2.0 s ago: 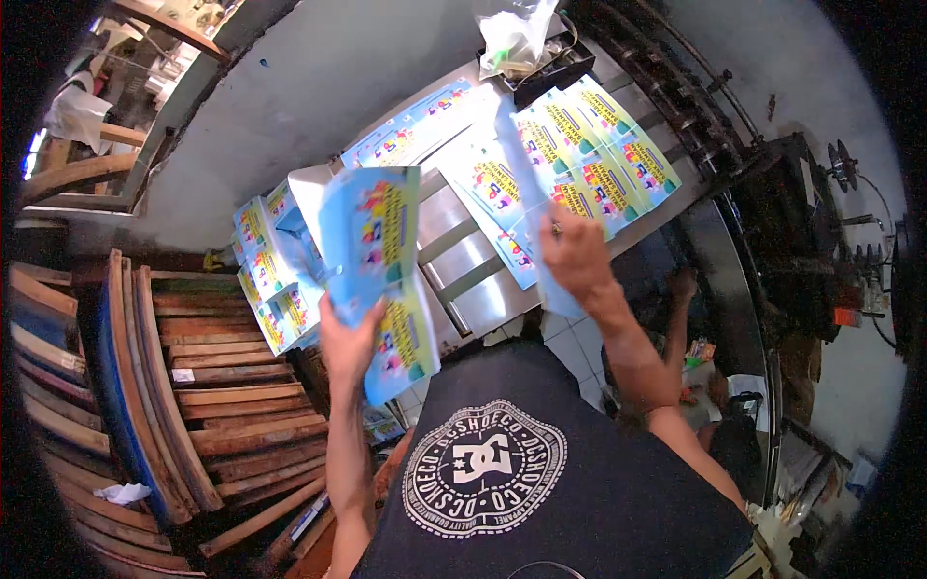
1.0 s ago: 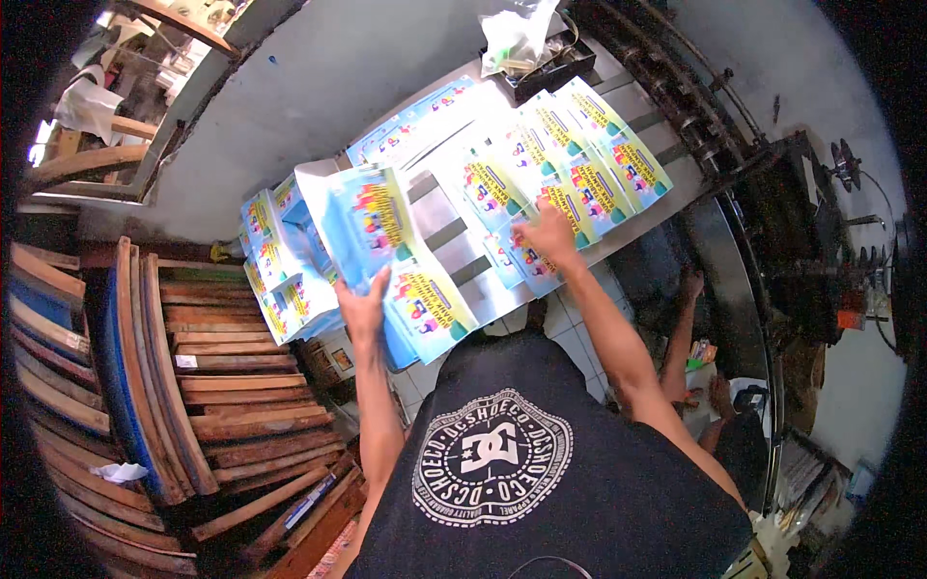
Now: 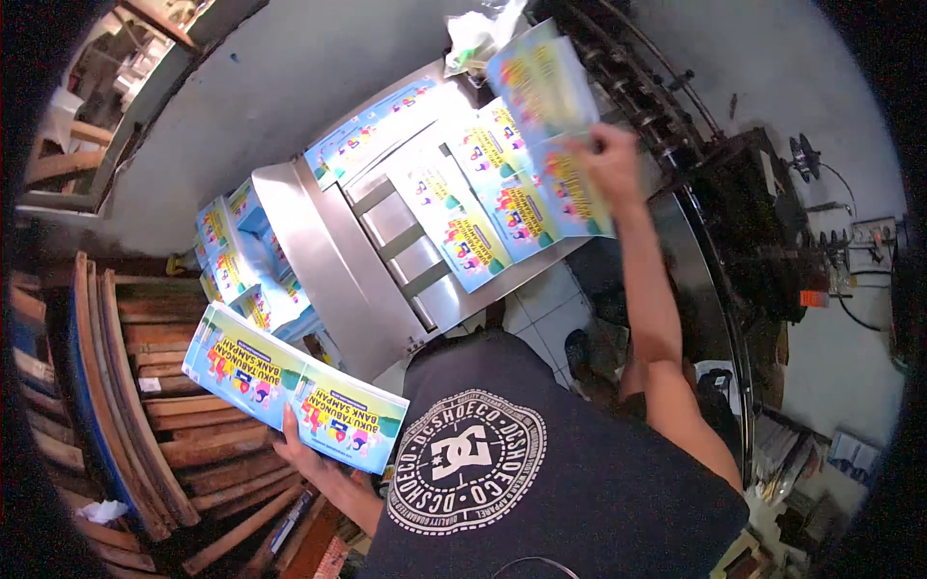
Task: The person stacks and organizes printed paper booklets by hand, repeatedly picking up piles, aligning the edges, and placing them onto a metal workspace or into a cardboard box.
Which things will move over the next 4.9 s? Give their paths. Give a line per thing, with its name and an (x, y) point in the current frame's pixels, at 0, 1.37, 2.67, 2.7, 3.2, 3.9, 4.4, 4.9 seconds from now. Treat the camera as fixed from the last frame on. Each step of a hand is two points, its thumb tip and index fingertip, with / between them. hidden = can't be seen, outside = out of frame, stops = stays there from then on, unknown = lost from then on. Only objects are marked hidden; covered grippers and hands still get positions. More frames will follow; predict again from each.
stack of blue printed booklets: (295, 388) (309, 369) (334, 332) (338, 329) (315, 381) (324, 325) (330, 322) (328, 334)
blue printed booklet: (553, 138) (598, 102) hidden hidden hidden hidden hidden hidden
blue printed booklet: hidden hidden (488, 212) (488, 212) (533, 175) (495, 212) (336, 329) hidden
left hand: (284, 407)/(285, 396) (298, 391)/(286, 376) (338, 353)/(344, 331) (333, 356)/(338, 335) (306, 406)/(313, 381) (323, 351)/(313, 332) (294, 351)/(311, 315) (318, 370)/(325, 342)
right hand: (568, 141)/(578, 144) (665, 99)/(642, 94) (384, 332)/(390, 262) (399, 307)/(412, 246) (533, 175)/(557, 160) (518, 210)/(499, 193) (347, 326)/(357, 293) (366, 301)/(375, 259)

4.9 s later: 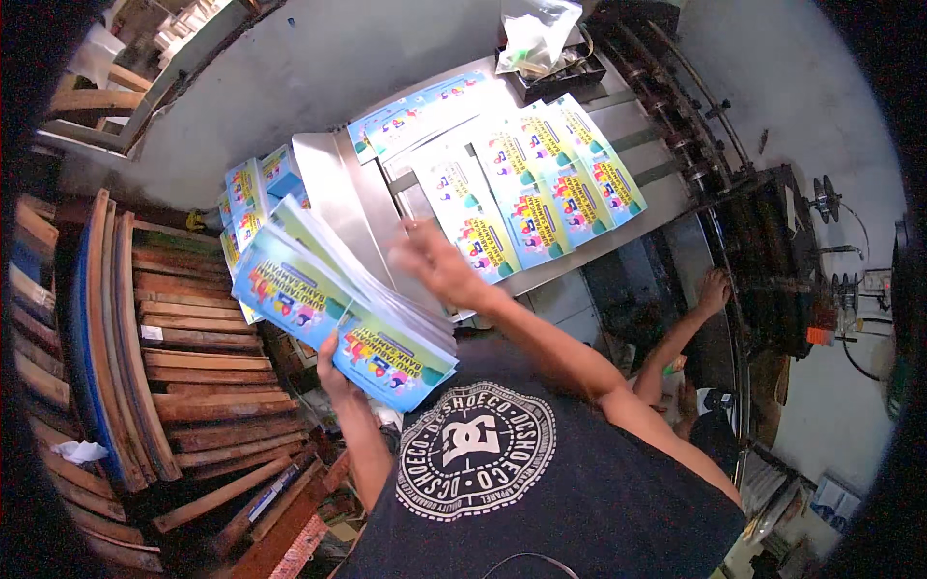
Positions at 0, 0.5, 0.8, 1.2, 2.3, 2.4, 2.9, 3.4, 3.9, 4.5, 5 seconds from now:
stack of blue printed booklets: (348, 307) (334, 311) (352, 279) (440, 227) (452, 224) (454, 225) (456, 223) (448, 229) (448, 231) (440, 236) (442, 238)
blue printed booklet: (466, 211) (484, 200) (510, 182) hidden hidden hidden hidden hidden hidden hidden hidden
left hand: (333, 341)/(343, 314) (312, 338)/(328, 310) (342, 303)/(340, 283) (440, 223)/(400, 223) (481, 232)/(397, 223) (475, 235)/(397, 225) (469, 235)/(394, 224) (472, 231)/(390, 229) (464, 234)/(385, 230) stops
right hand: (395, 275)/(408, 236) (490, 238)/(493, 212) (531, 196)/(535, 198) (485, 238)/(492, 227) (490, 267)/(486, 225) (496, 238)/(506, 200) (538, 202)/(547, 199) (482, 260)/(481, 249) (556, 189)/(573, 172) (481, 270)/(478, 242) (523, 217)/(525, 193)

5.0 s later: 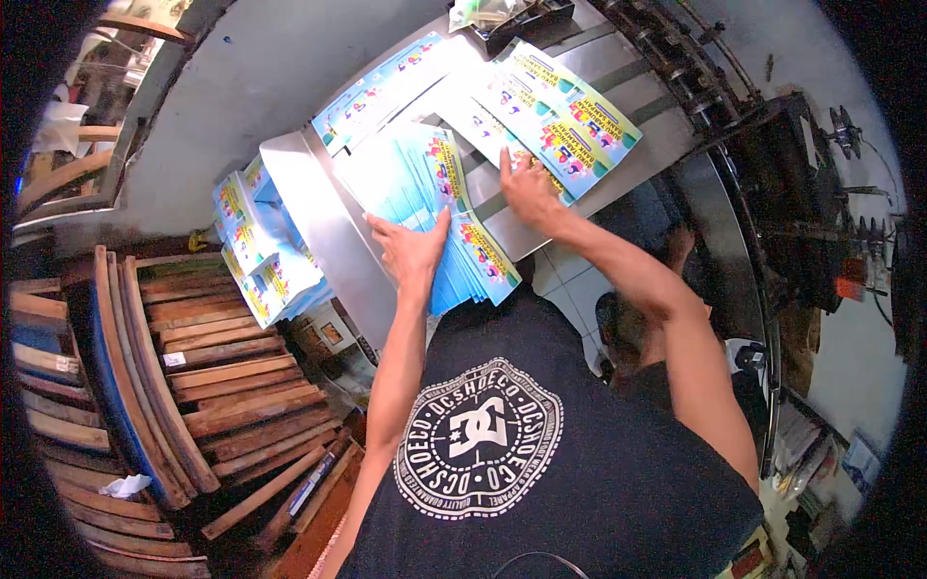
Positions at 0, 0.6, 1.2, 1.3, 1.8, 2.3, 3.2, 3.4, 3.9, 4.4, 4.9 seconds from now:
stack of blue printed booklets: (427, 217) (420, 219) (424, 212) (422, 213) (429, 210) (425, 213) (442, 195) (441, 203) (451, 201) (443, 207) (437, 208)
blue printed booklet: (545, 127) (545, 127) (545, 127) (545, 127) (541, 121) (521, 107) hidden hidden hidden hidden hidden
left hand: (447, 212)/(364, 221) (441, 207)/(358, 222) (457, 204)/(366, 214) (455, 206)/(365, 215) (450, 205)/(362, 212) (446, 207)/(359, 215) (471, 198)/(381, 189) (473, 204)/(382, 193) (475, 202)/(384, 193) (461, 203)/(375, 201) (469, 208)/(377, 200)
right hand: (513, 177)/(510, 151) (481, 258)/(463, 226) (481, 259)/(465, 220) (483, 249)/(470, 207) (534, 152)/(550, 118) (552, 121)/(551, 127) (484, 253)/(475, 188) (500, 224)/(490, 173) (556, 129)/(563, 123) (497, 266)/(490, 215) (493, 281)/(479, 228)

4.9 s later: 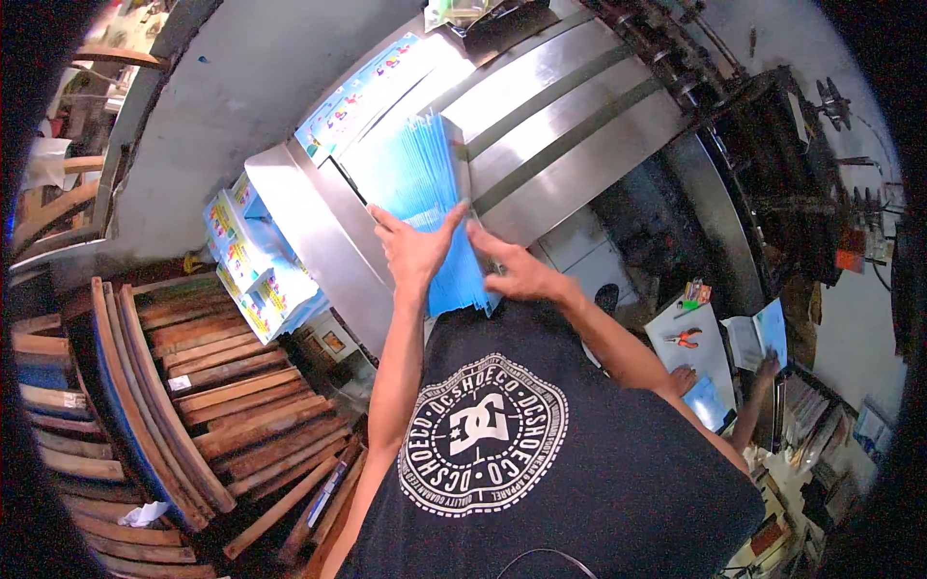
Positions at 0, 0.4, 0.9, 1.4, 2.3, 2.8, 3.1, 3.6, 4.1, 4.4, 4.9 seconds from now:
stack of blue printed booklets: (424, 213) (428, 215) (461, 185) (480, 139) (483, 132) (480, 147) (492, 144) (480, 125) (486, 143) (486, 142) (482, 127)
left hand: (456, 210)/(365, 210) (443, 221)/(360, 210) (468, 200)/(418, 142) (476, 186)/(460, 104) (431, 210)/(393, 138) (441, 189)/(415, 135) (424, 205)/(395, 139) (428, 188)/(372, 150) (439, 209)/(385, 160) (421, 202)/(385, 133) (468, 181)/(441, 98)
right hand: (487, 281)/(468, 229) (472, 278)/(453, 228) (493, 166)/(433, 130) (537, 167)/(493, 97) (449, 165)/(441, 97) (559, 156)/(526, 99) (585, 156)/(558, 82) (557, 143)/(564, 75) (562, 153)/(567, 80) (560, 142)/(555, 99) (533, 196)/(531, 125)

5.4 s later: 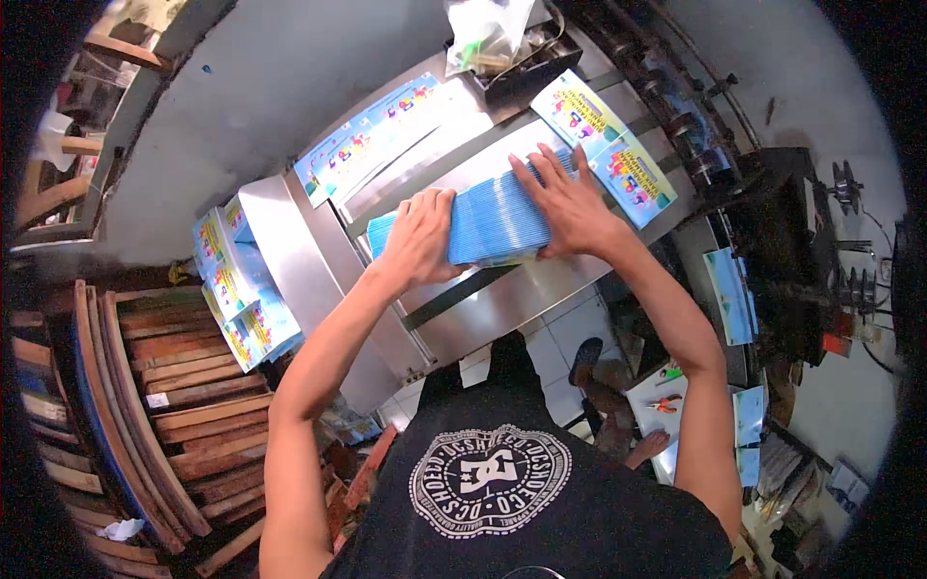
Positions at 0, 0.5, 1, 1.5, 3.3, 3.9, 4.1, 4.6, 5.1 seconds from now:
stack of blue printed booklets: (481, 220) (510, 262) (528, 289) (530, 285) (609, 230) (579, 245) (568, 253) (533, 256) (525, 261)
left hand: (460, 263)/(456, 192) (485, 294)/(493, 232) (521, 329)/(512, 272) (531, 327)/(502, 262) (554, 255)/(541, 217) (555, 286)/(537, 242) (542, 290)/(531, 245) (528, 294)/(518, 224) (472, 313)/(452, 255)
right hand: (549, 242)/(529, 154) (568, 281)/(562, 218) (588, 294)/(559, 240) (562, 302)/(546, 275) (640, 292)/(614, 249) (612, 241)/(669, 188) (618, 241)/(650, 188) (582, 267)/(548, 207) (594, 254)/(580, 200)

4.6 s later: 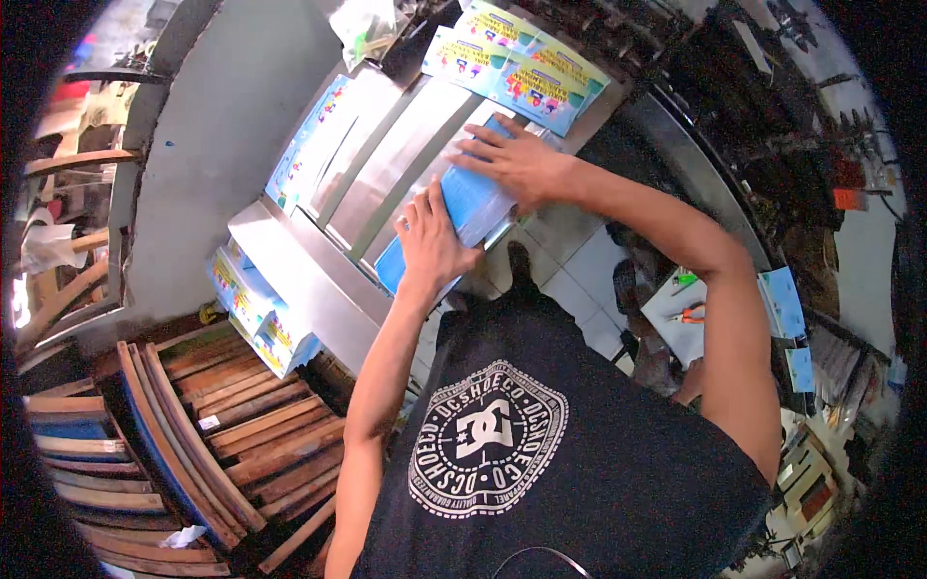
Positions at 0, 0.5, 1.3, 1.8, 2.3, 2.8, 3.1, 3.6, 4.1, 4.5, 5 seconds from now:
stack of blue printed booklets: (456, 206) (454, 213) (434, 235) (448, 225) (521, 304) (531, 397) (529, 381) (514, 314) (480, 283) (447, 262) (425, 227)
left hand: (468, 243)/(430, 181) (424, 277)/(383, 230) (408, 297)/(362, 275) (425, 287)/(368, 273) (438, 351)/(417, 331) (500, 384)/(497, 376) (507, 370)/(501, 361) (493, 303)/(489, 300) (445, 292)/(447, 292) (426, 281)/(426, 281) (409, 243)/(408, 241)
right hand: (516, 200)/(450, 154) (525, 183)/(490, 136) (504, 210)/(484, 145) (519, 216)/(499, 131) (593, 307)/(606, 240) (560, 414)/(572, 403) (551, 401)/(562, 395) (534, 327)/(545, 319) (495, 292)/(505, 281) (456, 264)/(463, 257) (435, 226)/(440, 220)

